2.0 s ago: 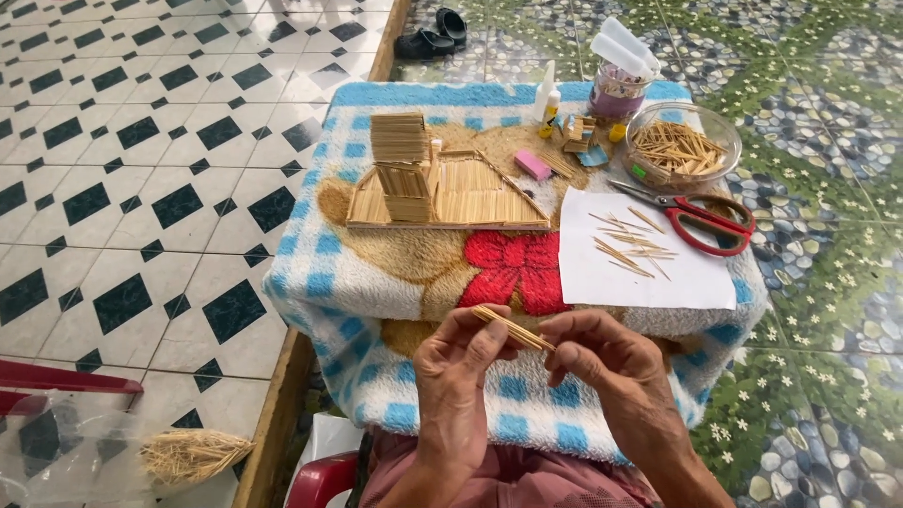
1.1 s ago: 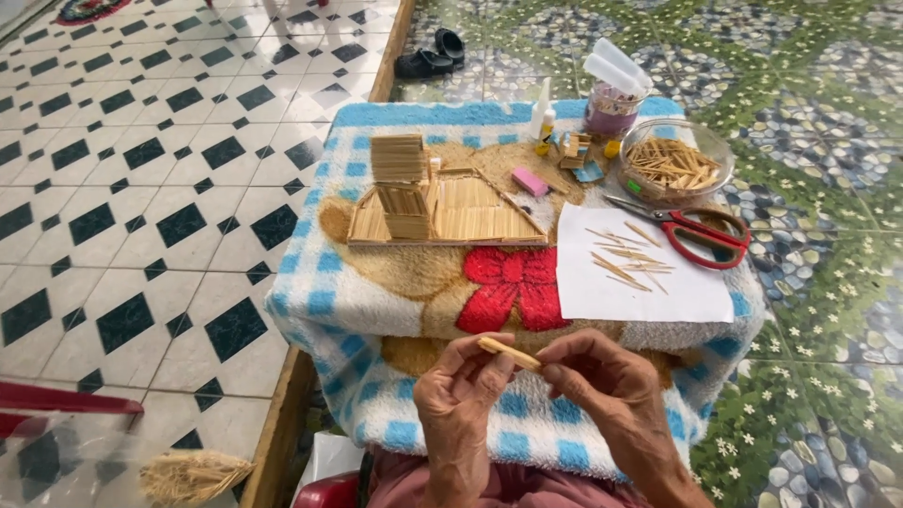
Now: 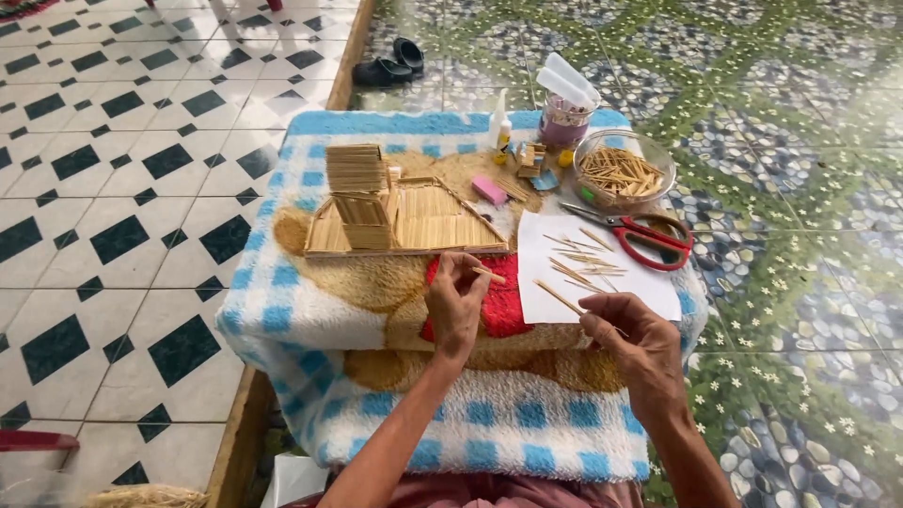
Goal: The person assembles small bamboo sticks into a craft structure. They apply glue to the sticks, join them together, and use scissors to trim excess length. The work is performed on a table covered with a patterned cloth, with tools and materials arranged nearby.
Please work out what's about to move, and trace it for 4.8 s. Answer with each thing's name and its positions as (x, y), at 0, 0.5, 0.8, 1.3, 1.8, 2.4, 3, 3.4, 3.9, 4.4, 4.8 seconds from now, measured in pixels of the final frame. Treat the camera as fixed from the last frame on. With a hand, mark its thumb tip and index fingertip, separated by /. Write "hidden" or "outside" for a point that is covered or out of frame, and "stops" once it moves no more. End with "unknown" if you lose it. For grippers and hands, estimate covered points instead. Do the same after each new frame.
bamboo stick: (562, 298) (548, 307) (545, 317) (545, 332) (503, 328) (445, 356) (444, 363) (437, 363) (438, 366) (432, 368) (431, 370)
left hand: (486, 271)/(477, 266) (484, 290)/(487, 281) (525, 321)/(533, 309) (527, 344)/(527, 331) (495, 347)/(496, 337) (440, 370)/(439, 364) (438, 375)/(438, 366) (432, 374)/(432, 364) (432, 377)/(433, 371) (427, 382)/(427, 371) (425, 386)/(426, 373)
right hand: (587, 324)/(583, 308) (568, 325)/(572, 311) (562, 327)/(562, 314) (559, 334)/(556, 322) (690, 258)/(694, 250) (560, 162)/(553, 154) (641, 243)/(633, 233) (712, 417)/(704, 409) (709, 417)/(709, 406) (627, 272)/(627, 270) (607, 273)/(613, 274)

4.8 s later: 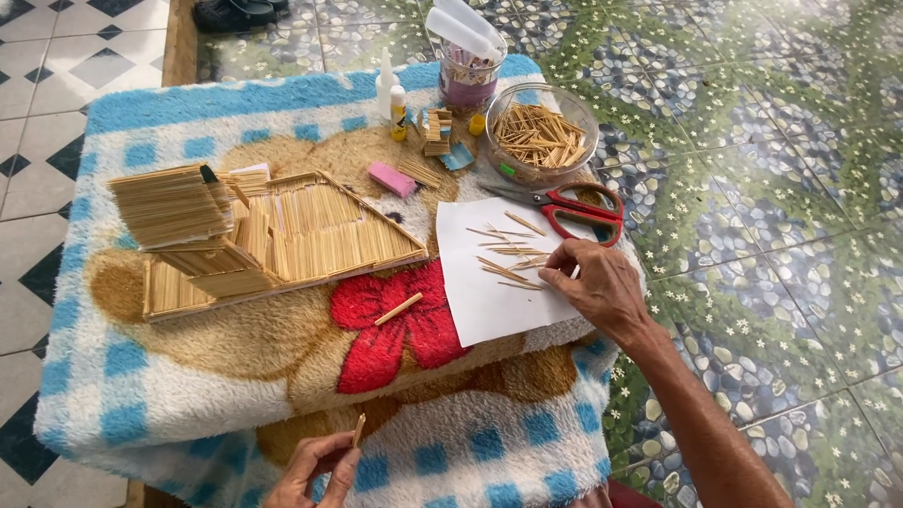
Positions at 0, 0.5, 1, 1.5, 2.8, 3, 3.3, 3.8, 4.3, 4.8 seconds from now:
left hand: (354, 454)/(353, 436) (355, 454)/(352, 437) (355, 450)/(353, 435) (351, 448)/(348, 430) (350, 457)/(349, 449) (351, 458)/(350, 450) (352, 458)/(352, 455) (351, 452)/(350, 439) stops
right hand: (543, 274)/(550, 273) (588, 237)/(582, 230) (575, 223)/(574, 205) (566, 222)/(561, 197) (444, 488)/(431, 482) (449, 486)/(434, 480) (454, 481)/(442, 476) (468, 460)/(456, 454) stops

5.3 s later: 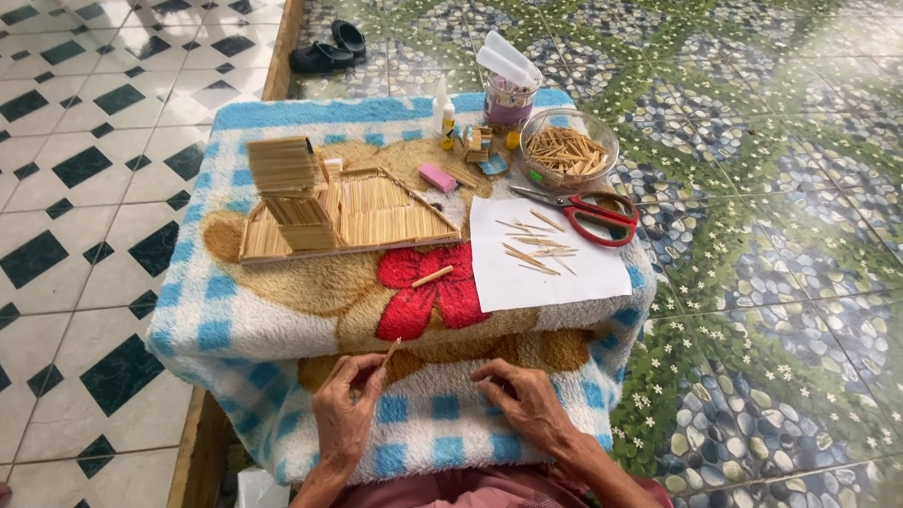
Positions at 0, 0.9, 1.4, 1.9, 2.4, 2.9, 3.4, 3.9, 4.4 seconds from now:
bamboo stick: (389, 353) (402, 354) (532, 382) (607, 383) (656, 427) (664, 427) hidden hidden hidden
blue rag: hidden hidden hidden hidden (670, 443) (677, 461) (655, 430) (661, 442) (657, 437)
left hand: (384, 371)/(384, 362) (401, 381)/(404, 369) (516, 406)/(523, 392) (595, 403)/(599, 397) (640, 442)/(645, 440) (654, 443)/(652, 441) (649, 447)/(646, 447) (655, 446)/(648, 436) (648, 451)/(657, 436)
right hand: (481, 386)/(474, 382) (547, 358)/(539, 348) (596, 489)/(595, 488) (590, 496)/outside (707, 437)/(659, 420) (711, 455)/(712, 451) (659, 440)/(658, 435) (683, 435)/(673, 430) (678, 441)/(681, 434)

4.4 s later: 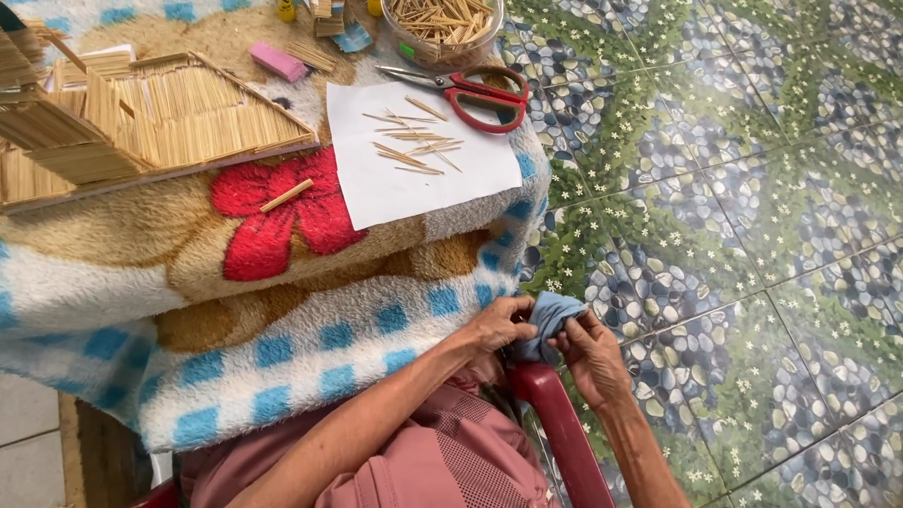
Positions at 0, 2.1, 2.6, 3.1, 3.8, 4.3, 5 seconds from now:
bamboo stick: hidden hidden hidden hidden (326, 322) (280, 308) (177, 280)
pink block: (278, 62) (278, 62) (278, 62) (278, 62) (278, 62) (278, 62) (149, 333)

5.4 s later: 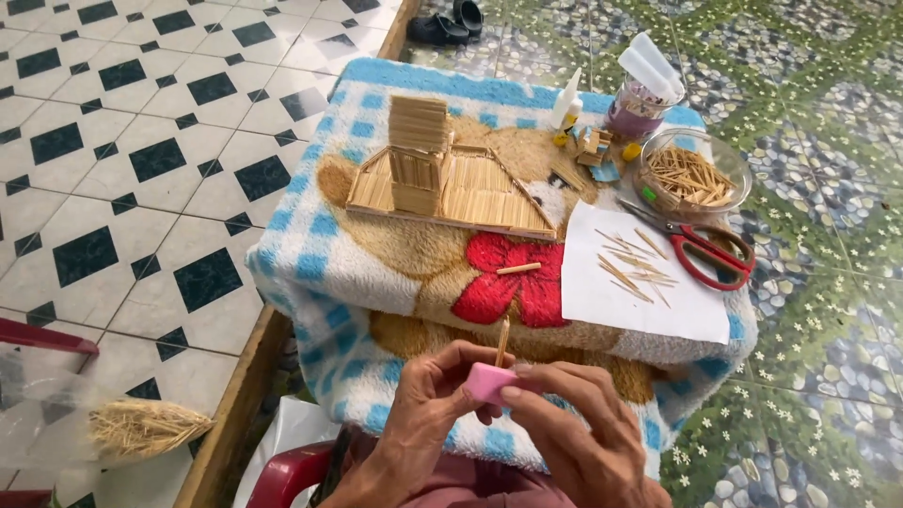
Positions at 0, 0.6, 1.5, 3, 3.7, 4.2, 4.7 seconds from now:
short bamboo stick: (518, 268) (518, 268) (518, 268) (537, 254) (589, 326) stops
bamboo stick: (502, 343) (477, 333) (492, 335) (546, 247) (610, 330) (609, 332) (600, 333)
red-handled scissors: (696, 246) (696, 246) (696, 233) (681, 359) (738, 317) (712, 317) (708, 322)
pink block: (490, 382) (480, 260) (474, 249) stops
left hand: (498, 384)/(503, 364) (481, 363)/(485, 350) (493, 355)/(500, 356) (534, 262)/(532, 257) (597, 354)/(592, 353) (597, 354)/(593, 354) (590, 353)/(588, 351)
right hand: (518, 408)/(512, 387) (497, 272)/(499, 266) (719, 259)/(708, 232) (664, 419)/(664, 376) (607, 387)/(669, 319) (607, 376)/(655, 324) (607, 373)/(657, 324)

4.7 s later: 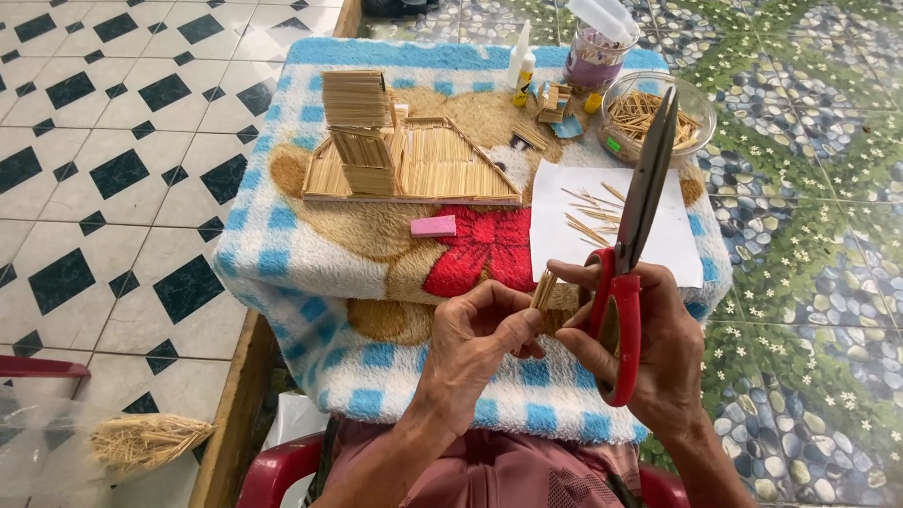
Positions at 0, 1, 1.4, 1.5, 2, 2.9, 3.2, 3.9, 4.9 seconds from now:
short bamboo stick: (539, 292) (501, 296) (497, 325) (497, 329) (507, 344) (523, 266) (523, 239) stops
bamboo stick: (547, 294) (510, 300) (506, 321) (506, 325) (518, 342) (525, 242) (573, 234) (539, 279) hidden
red-handled scissors: (625, 268) (631, 310) (575, 349) (570, 348) (564, 368) (587, 286) (620, 278) (582, 325) (562, 351)
left hand: (539, 314)/(539, 313) (503, 321)/(502, 314) (494, 340)/(495, 340) (498, 344)/(499, 342) (497, 357)/(494, 360) (512, 272)/(504, 268) (515, 240)/(510, 239) (545, 293)/(542, 279) (537, 331)/(541, 314)
right hand: (557, 332)/(601, 277) (608, 367)/(629, 311) (584, 423)/(572, 330) (579, 426)/(566, 330) (551, 403)/(558, 364) (576, 310)/(573, 298) (606, 297)/(605, 298) (577, 344)/(583, 317) (553, 364)/(565, 342)

